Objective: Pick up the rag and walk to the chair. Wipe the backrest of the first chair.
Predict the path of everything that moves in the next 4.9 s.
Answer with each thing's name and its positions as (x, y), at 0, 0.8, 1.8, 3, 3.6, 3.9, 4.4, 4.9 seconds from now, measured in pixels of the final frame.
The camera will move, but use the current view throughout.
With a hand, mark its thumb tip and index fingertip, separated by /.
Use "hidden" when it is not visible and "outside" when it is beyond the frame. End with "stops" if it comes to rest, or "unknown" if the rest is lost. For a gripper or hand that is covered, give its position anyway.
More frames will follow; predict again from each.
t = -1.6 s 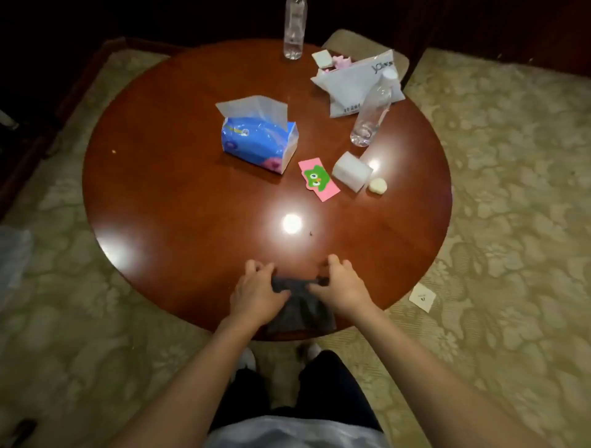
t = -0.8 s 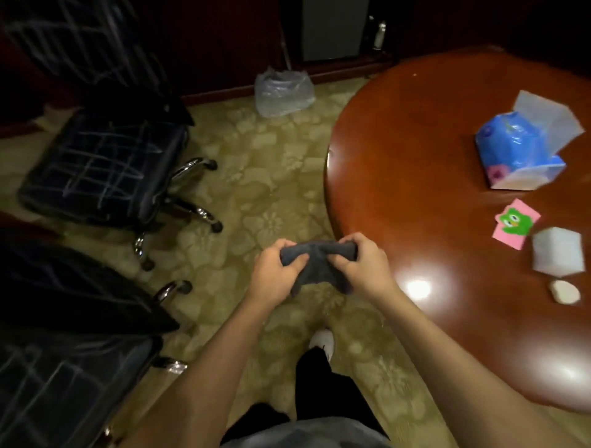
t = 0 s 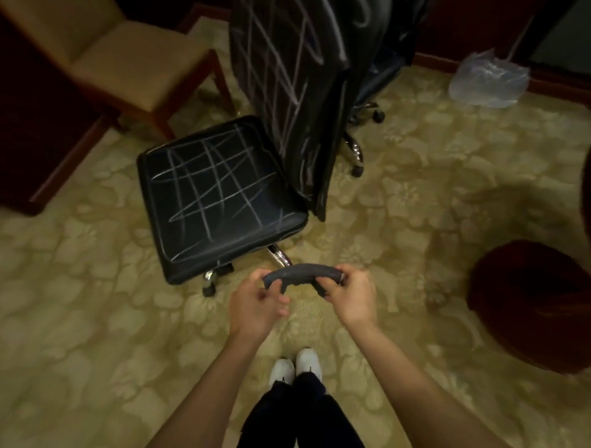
dark gray rag: (303, 276) (198, 289) (175, 282) (218, 260) (225, 257) (203, 261) (219, 257) (245, 258)
black office chair with chalk marks: (263, 162) (263, 162) (263, 162) (274, 179) (275, 176) (274, 181) (281, 178) (284, 181)
left hand: (279, 279)/(280, 277) (184, 294)/(186, 291) (169, 284)/(165, 282) (205, 262)/(201, 263) (214, 259)/(209, 260) (194, 262)/(190, 264) (210, 256)/(208, 260) (236, 256)/(233, 256)
right hand: (317, 276)/(320, 273) (208, 285)/(211, 283) (184, 282)/(186, 280) (225, 255)/(229, 256) (235, 253)/(238, 254) (215, 260)/(219, 259) (230, 259)/(234, 258) (255, 259)/(258, 260)

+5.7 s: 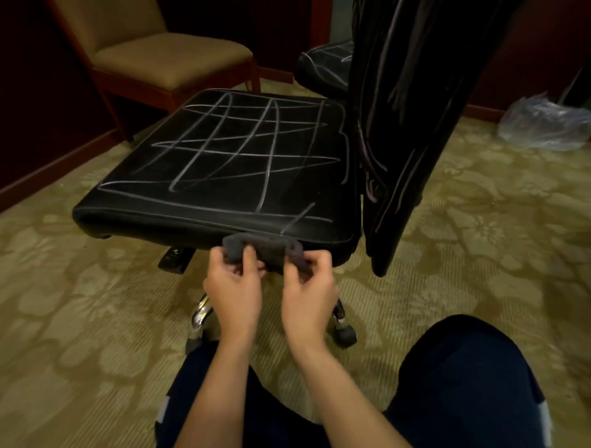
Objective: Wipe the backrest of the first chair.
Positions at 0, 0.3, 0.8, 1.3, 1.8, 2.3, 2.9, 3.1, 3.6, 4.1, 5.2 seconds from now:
dark gray rag: (265, 251) (354, 259) (219, 249) (298, 256) (165, 245) (388, 257) (348, 269) (312, 286) (228, 253) (145, 206) (185, 273)
black office chair with chalk marks: (346, 157) (345, 156) (331, 161) (327, 154) (326, 153) (340, 155) (324, 140) (310, 143) (243, 88) (215, 57) (227, 49)
left hand: (249, 248)/(245, 244) (333, 258)/(331, 252) (203, 245)/(201, 241) (276, 253)/(273, 253) (146, 243)/(142, 239) (361, 245)/(355, 249) (345, 279)/(328, 260) (312, 299)/(295, 283) (225, 262)/(198, 254) (116, 216)/(92, 216) (168, 272)/(159, 275)
right hand: (290, 261)/(298, 257) (375, 269)/(385, 263) (241, 260)/(251, 258) (318, 261)/(326, 262) (192, 247)/(201, 244) (419, 261)/(428, 259) (372, 267)/(368, 257) (337, 279)/(336, 273) (267, 244)/(269, 240) (199, 187)/(204, 190) (211, 264)/(215, 270)

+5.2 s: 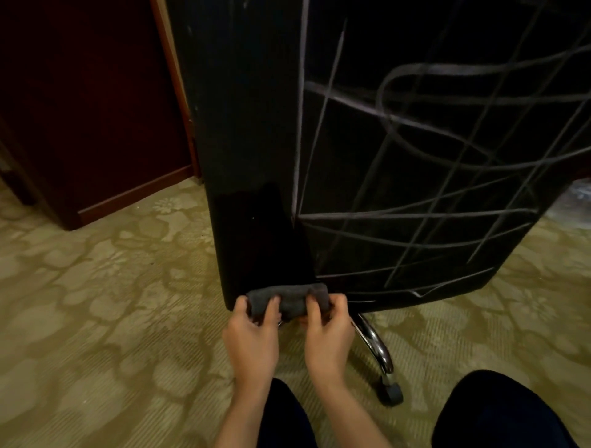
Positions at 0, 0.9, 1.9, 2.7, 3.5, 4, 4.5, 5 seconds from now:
dark gray rag: (288, 300) (328, 300) (332, 268) (394, 286) (439, 283) (475, 277) (465, 274) (397, 242)
black office chair with chalk marks: (369, 143) (362, 167) (376, 164) (387, 148) (381, 152) (384, 147) (389, 136) (410, 117)
left hand: (274, 297)/(266, 298) (309, 296)/(308, 297) (306, 263)/(307, 266) (370, 283)/(369, 286) (432, 282)/(421, 290) (465, 274)/(457, 281) (463, 274)/(446, 277) (373, 243)/(375, 247)
right hand: (311, 296)/(314, 302) (350, 298)/(355, 301) (357, 269)/(365, 271) (418, 280)/(430, 279) (452, 284)/(464, 285) (486, 277)/(497, 276) (478, 269)/(487, 266) (425, 236)/(434, 235)

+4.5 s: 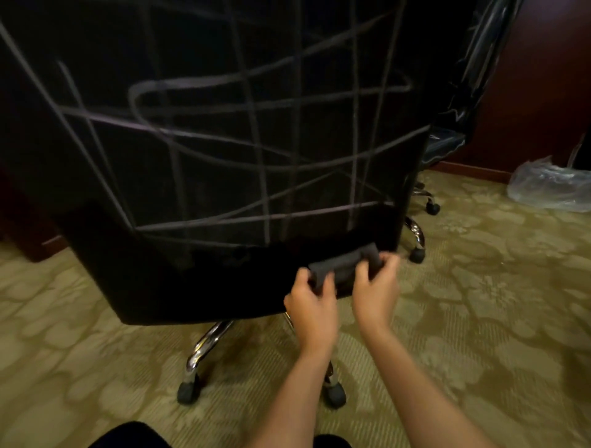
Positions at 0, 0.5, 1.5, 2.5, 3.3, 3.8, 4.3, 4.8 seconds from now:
dark gray rag: (344, 268) (252, 244) (228, 274) (96, 214) outside outside outside outside
black office chair with chalk marks: (249, 143) (236, 125) (253, 119) (202, 91) (127, 53) (109, 44) outside (99, 1)
left hand: (333, 269)/(324, 272) (230, 247)/(229, 251) (205, 276)/(205, 282) (71, 216)/(71, 231) outside outside outside outside
right hand: (362, 262)/(370, 258) (279, 235)/(287, 234) (251, 265)/(259, 264) (119, 188)/(135, 197) outside outside outside outside

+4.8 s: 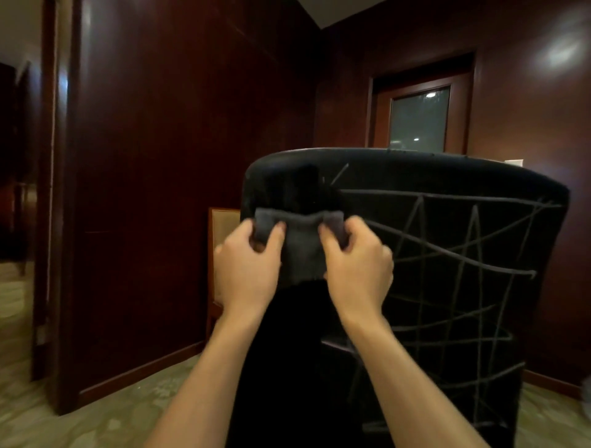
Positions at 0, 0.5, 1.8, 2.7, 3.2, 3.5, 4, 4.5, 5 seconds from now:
dark gray rag: (300, 242) (316, 243) (328, 240) (320, 374) (336, 361) (335, 425) outside outside (371, 435)
black office chair with chalk marks: (388, 319) (391, 314) (384, 325) (379, 326) (379, 320) (373, 315) (366, 311) stops
left hand: (280, 219)/(272, 241) (297, 220)/(293, 242) (307, 222)/(303, 243) (301, 359)/(296, 375) (316, 348)/(313, 364) (316, 400)/(313, 422) (320, 447)/outside outside (356, 415)/(344, 428)
right hand: (327, 221)/(339, 242) (344, 219)/(351, 240) (356, 220)/(361, 242) (343, 359)/(352, 362) (358, 345)/(368, 355) (359, 406)/(368, 421) outside outside (389, 429)/(397, 435)

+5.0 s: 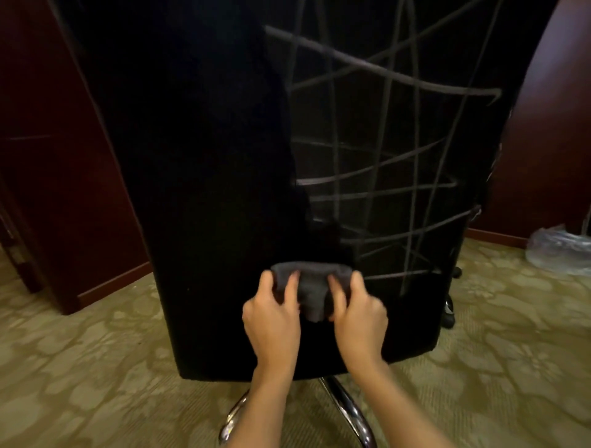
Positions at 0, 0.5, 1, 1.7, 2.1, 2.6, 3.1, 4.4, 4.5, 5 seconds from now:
dark gray rag: (312, 287) (316, 269) (335, 288) (410, 269) (432, 257) (446, 233) (422, 252) (288, 166) (290, 211) (274, 146)
black office chair with chalk marks: (305, 176) (291, 178) (292, 180) (297, 181) (307, 182) (309, 182) (303, 181) (306, 173) (302, 178) (296, 184)
left hand: (292, 272)/(286, 286) (295, 262)/(296, 272) (314, 277)/(314, 291) (393, 272)/(390, 278) (409, 258)/(410, 271) (425, 234)/(425, 249) (399, 249)/(401, 263) (263, 155)/(260, 175) (267, 199)/(266, 215) (245, 125)/(237, 154)
right hand: (330, 281)/(340, 285) (340, 253)/(348, 266) (360, 272)/(368, 285) (434, 252)/(435, 270) (461, 242)/(460, 253) (471, 219)/(472, 228) (446, 235)/(447, 248) (315, 144)/(327, 163) (315, 190)/(328, 202) (301, 122)/(319, 135)

